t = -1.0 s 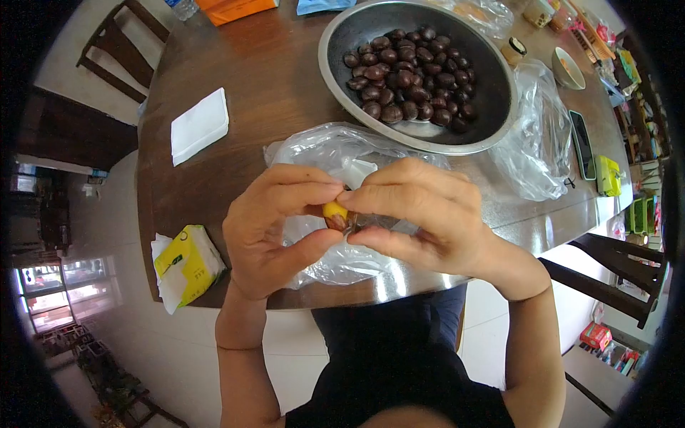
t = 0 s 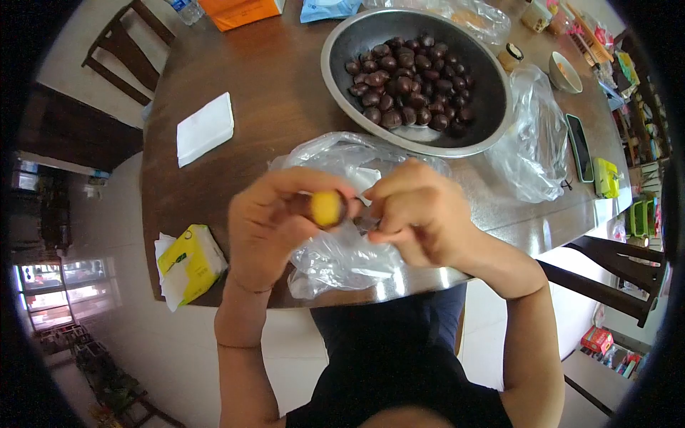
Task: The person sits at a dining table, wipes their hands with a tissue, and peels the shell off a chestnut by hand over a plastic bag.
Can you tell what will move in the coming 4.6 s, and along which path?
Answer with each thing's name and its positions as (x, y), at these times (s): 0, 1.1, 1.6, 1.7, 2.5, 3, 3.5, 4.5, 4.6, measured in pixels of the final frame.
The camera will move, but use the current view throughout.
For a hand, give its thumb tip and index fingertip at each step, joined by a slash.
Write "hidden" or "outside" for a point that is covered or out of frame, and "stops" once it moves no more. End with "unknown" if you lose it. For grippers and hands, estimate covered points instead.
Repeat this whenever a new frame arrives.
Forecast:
partly peeled yellow chestnut: (330, 208) (372, 218) (362, 215) (362, 215) (363, 216) (366, 209) (370, 215) (353, 207) (358, 209)
left hand: (319, 233)/(325, 179) (376, 228)/(376, 214) (365, 225)/(373, 217) (364, 230)/(373, 219) (361, 230)/(373, 219) (367, 228)/(380, 212) (374, 226)/(374, 209) (370, 239)/(338, 191) (374, 237)/(344, 193)
right hand: (361, 239)/(375, 218) (381, 241)/(389, 222) (379, 234)/(386, 220) (382, 232)/(385, 218) (379, 231)/(385, 216) (392, 229)/(396, 219) (394, 217)/(399, 205) (403, 235)/(415, 218) (386, 234)/(400, 216)

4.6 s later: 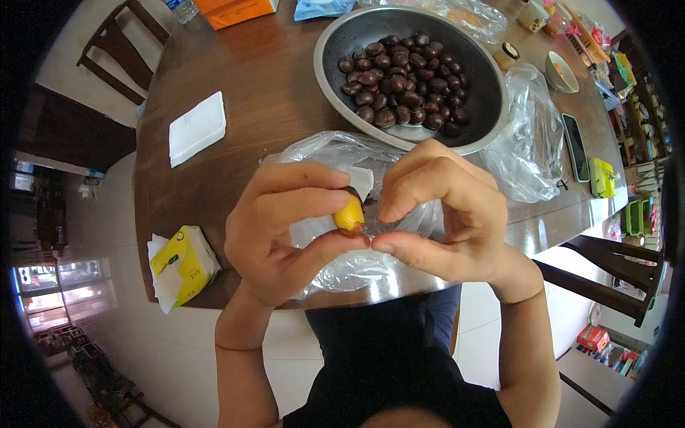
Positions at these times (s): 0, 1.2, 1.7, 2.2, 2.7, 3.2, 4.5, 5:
partly peeled yellow chestnut: (349, 212) (354, 222) (359, 223) (358, 221) (365, 224) (367, 222) (353, 219) (347, 205)
left hand: (365, 240)/(334, 196) (367, 244)/(350, 215) (375, 242)/(355, 210) (378, 243)/(354, 209) (377, 246)/(355, 211) (381, 245)/(364, 203) (363, 254)/(342, 198) (351, 241)/(337, 184)
right hand: (378, 238)/(392, 218) (374, 236)/(376, 219) (379, 232)/(384, 213) (385, 223)/(391, 216) (386, 218)/(392, 210) (391, 213)/(398, 208) (382, 241)/(383, 229) (383, 217)/(392, 198)

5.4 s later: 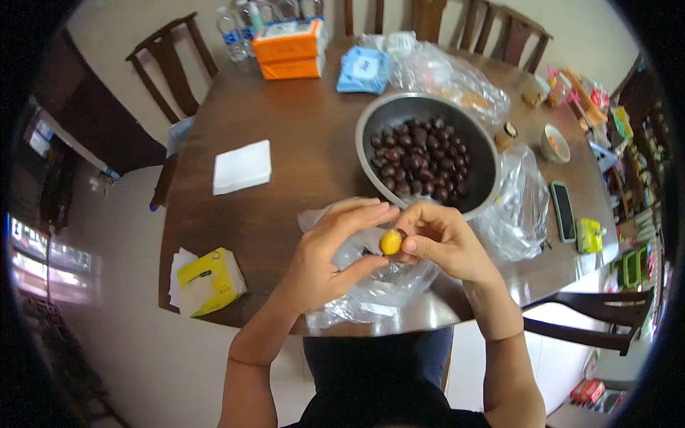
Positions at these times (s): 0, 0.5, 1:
partly peeled yellow chestnut: (393, 242) (360, 211) hidden
clear plastic bag with shell scraps: (369, 267) (369, 267) (351, 269)
left hand: (386, 259)/(386, 216) (230, 327)/(190, 293) (181, 368)/(179, 363)
right hand: (401, 243)/(397, 231) (372, 217)/(378, 203) (362, 236)/(361, 224)

